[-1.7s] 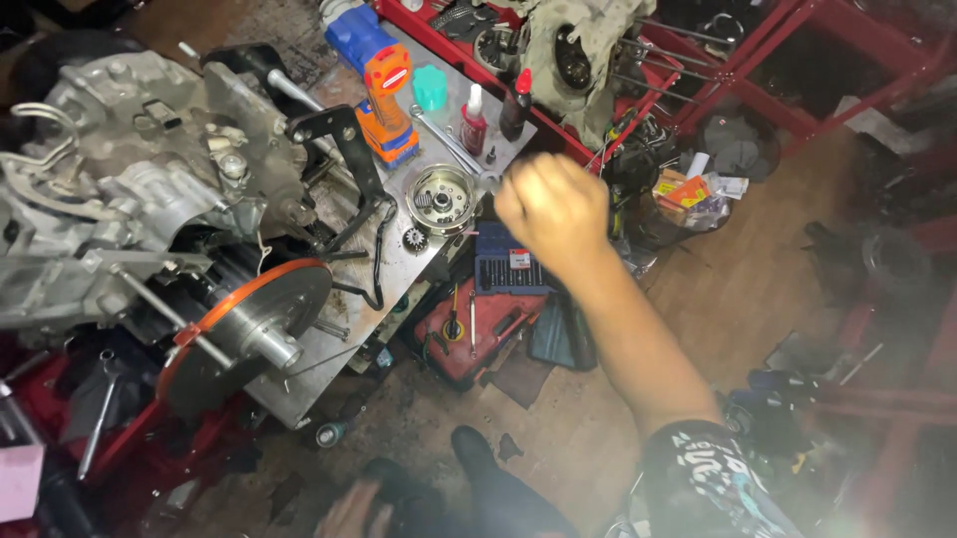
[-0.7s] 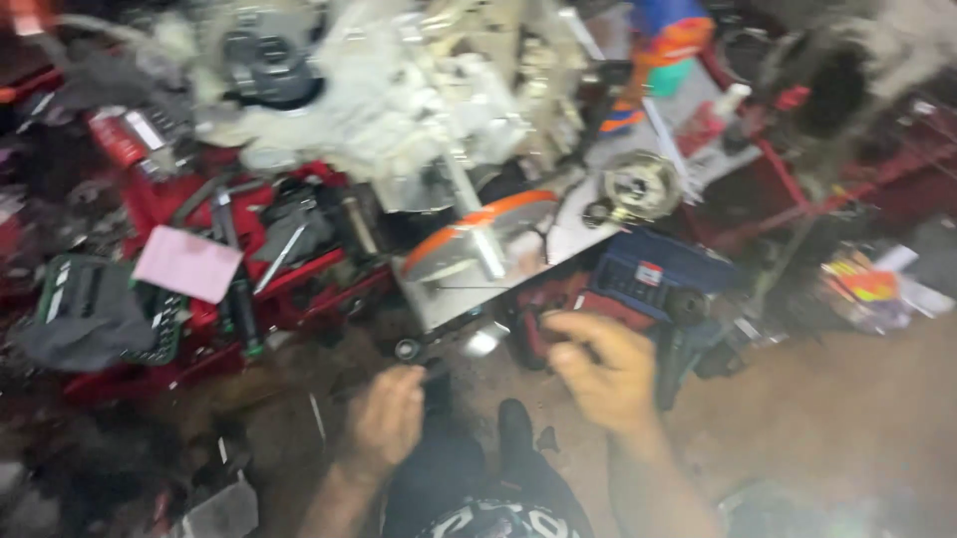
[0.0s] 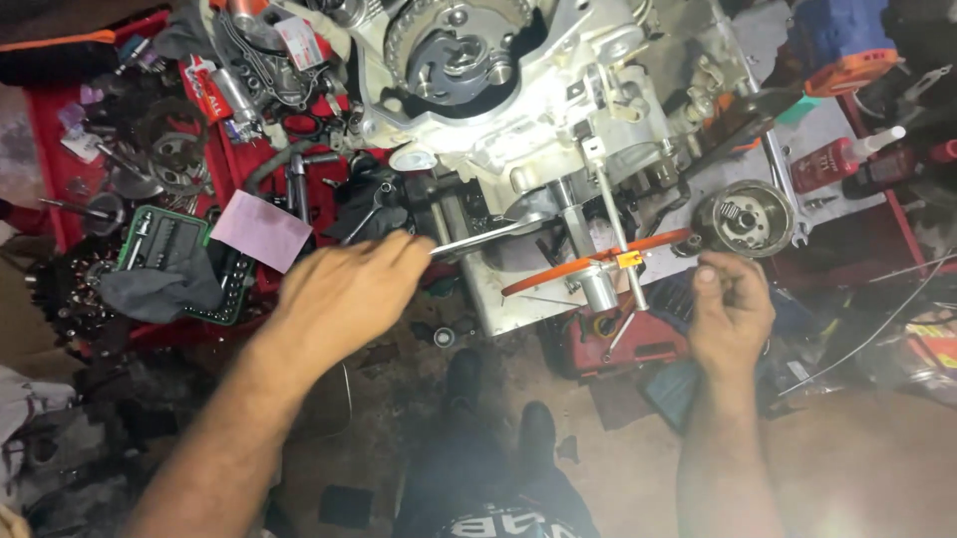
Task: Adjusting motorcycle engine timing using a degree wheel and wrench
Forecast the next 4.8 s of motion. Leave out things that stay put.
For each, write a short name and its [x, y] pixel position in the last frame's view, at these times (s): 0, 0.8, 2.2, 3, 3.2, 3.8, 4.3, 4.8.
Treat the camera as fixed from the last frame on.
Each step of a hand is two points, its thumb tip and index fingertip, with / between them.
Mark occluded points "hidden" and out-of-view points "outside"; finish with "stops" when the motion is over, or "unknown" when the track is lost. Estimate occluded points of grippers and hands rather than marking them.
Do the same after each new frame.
long silver wrench: [481, 236] [507, 225] [543, 225] [510, 242] [510, 243] [508, 241] [514, 239] hidden
orange-rimmed degree wheel: [594, 266] [587, 242] [583, 253] [588, 248] [587, 248] [583, 249] [582, 247] [576, 227]
left hand: [406, 270]/[416, 260] [459, 247]/[456, 245] [501, 207]/[491, 240] [484, 282]/[484, 252] [498, 295]/[490, 247] [498, 292]/[487, 247] [503, 291]/[488, 243] [499, 299]/[477, 254]
right hand: [708, 266]/[706, 259] [682, 221]/[662, 207] [664, 219]/[674, 196] [694, 214]/[676, 204] [691, 213]/[675, 202] [697, 210]/[676, 205] [706, 283]/[694, 245] [557, 432]/[549, 430]

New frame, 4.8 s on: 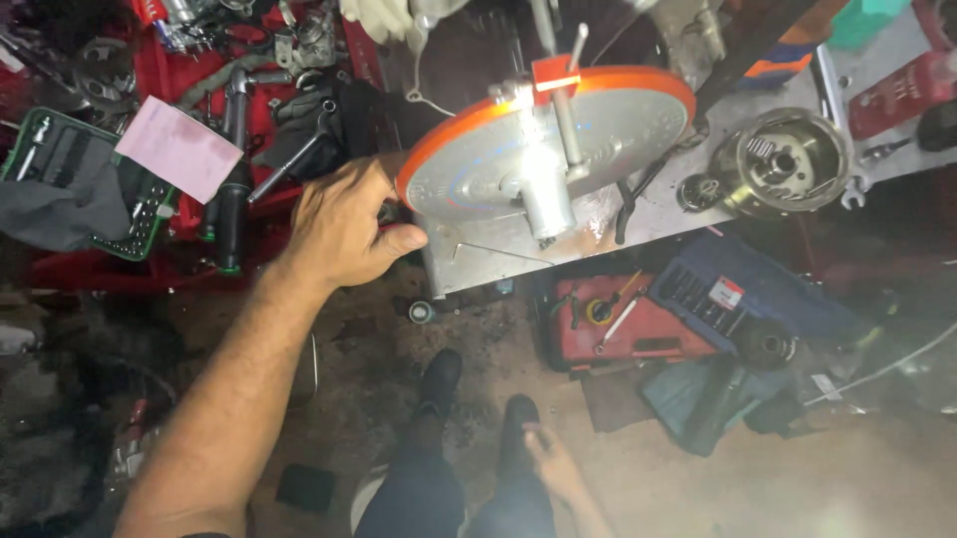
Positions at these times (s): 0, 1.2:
left hand: [418, 237]/[406, 181] [413, 262]/[398, 207]
right hand: [528, 434]/[521, 431] [489, 476]/[491, 469]

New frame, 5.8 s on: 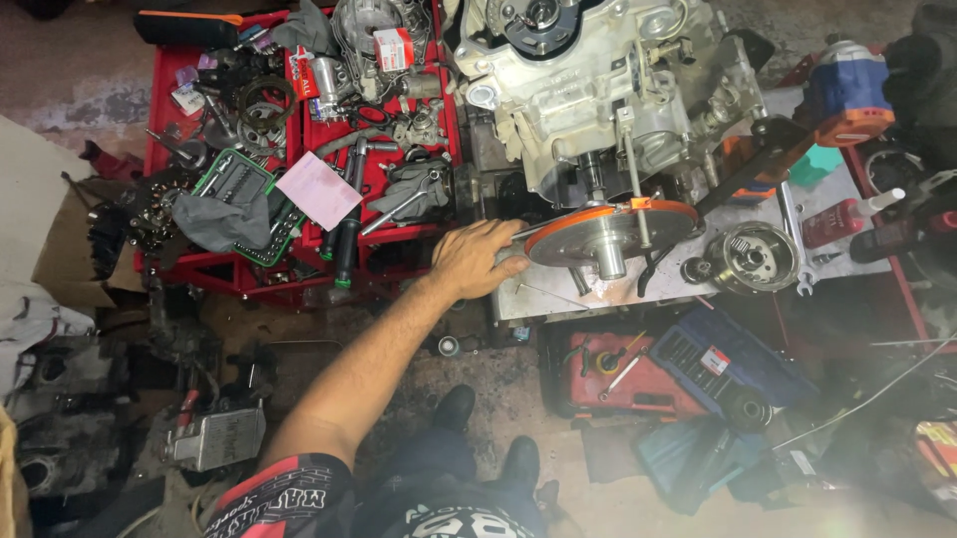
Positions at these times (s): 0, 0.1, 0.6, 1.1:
left hand: [527, 262]/[523, 226] [527, 261]/[524, 226] [528, 274]/[507, 248] [538, 284]/[516, 257]
right hand: [520, 525]/[521, 512] [522, 511]/[523, 500] outside/[524, 515] [524, 522]/[520, 522]

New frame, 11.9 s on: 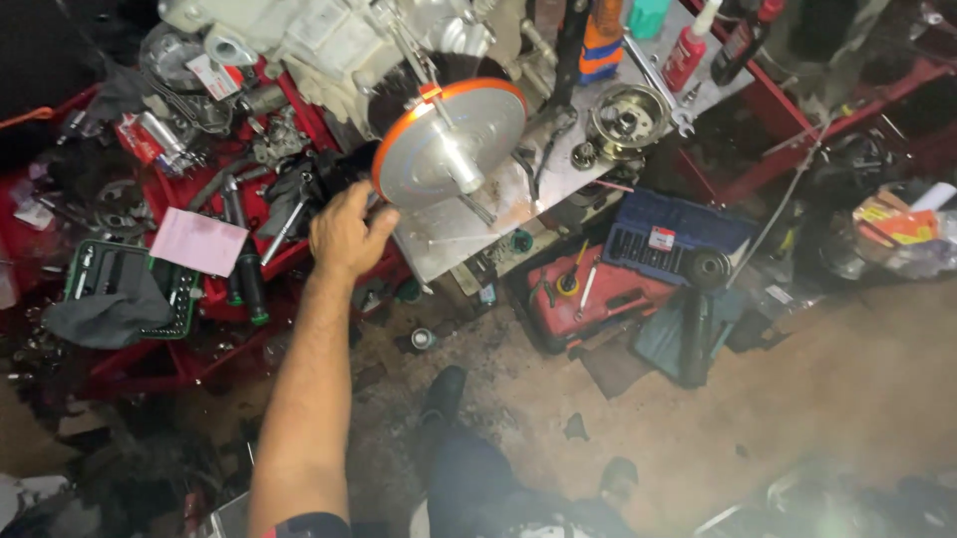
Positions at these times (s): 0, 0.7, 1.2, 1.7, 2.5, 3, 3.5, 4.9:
long silver wrench: hidden [363, 206] [373, 182] [383, 156] [364, 115] hidden hidden [349, 150]
left hand: [395, 211]/[375, 184] [382, 210]/[366, 188] [375, 207]/[373, 191] [351, 189]/[363, 184] [320, 118]/[328, 150] [363, 73]/[366, 103] [354, 81]/[355, 109] [350, 186]/[317, 127]
right hand: [596, 520]/[607, 507] [626, 461]/[631, 461] [556, 371]/[559, 367] [502, 301]/[501, 297] [527, 116]/[506, 125] [518, 131]/[511, 149] [520, 135]/[508, 146] [543, 107]/[534, 119]

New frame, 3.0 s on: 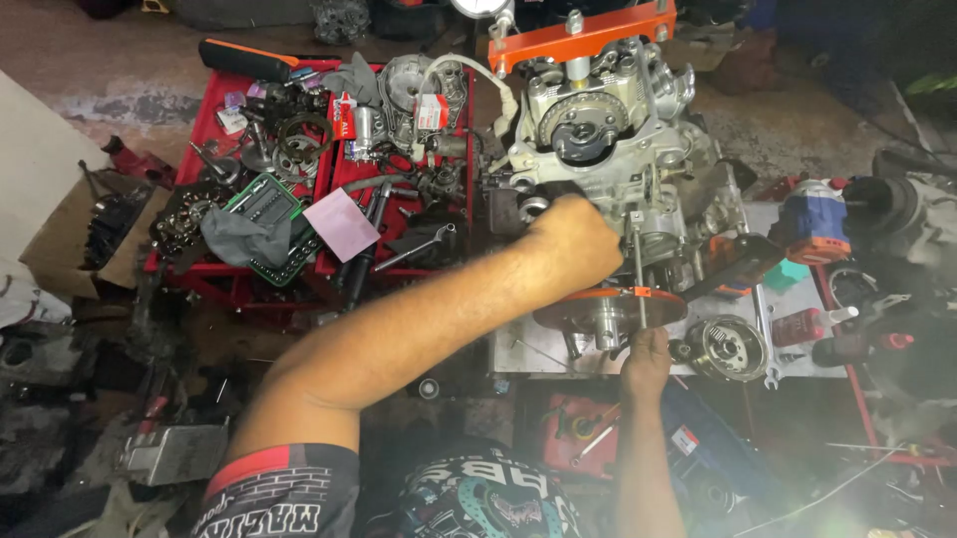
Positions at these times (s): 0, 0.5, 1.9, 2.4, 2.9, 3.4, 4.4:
left hand: [593, 249]/[580, 266] [586, 253]/[573, 268] [536, 315]/[525, 248] [534, 314]/[539, 241] stops
right hand: [653, 325]/[636, 330] [651, 326]/[633, 324] [687, 328]/[671, 326] [686, 320]/[670, 311] stops

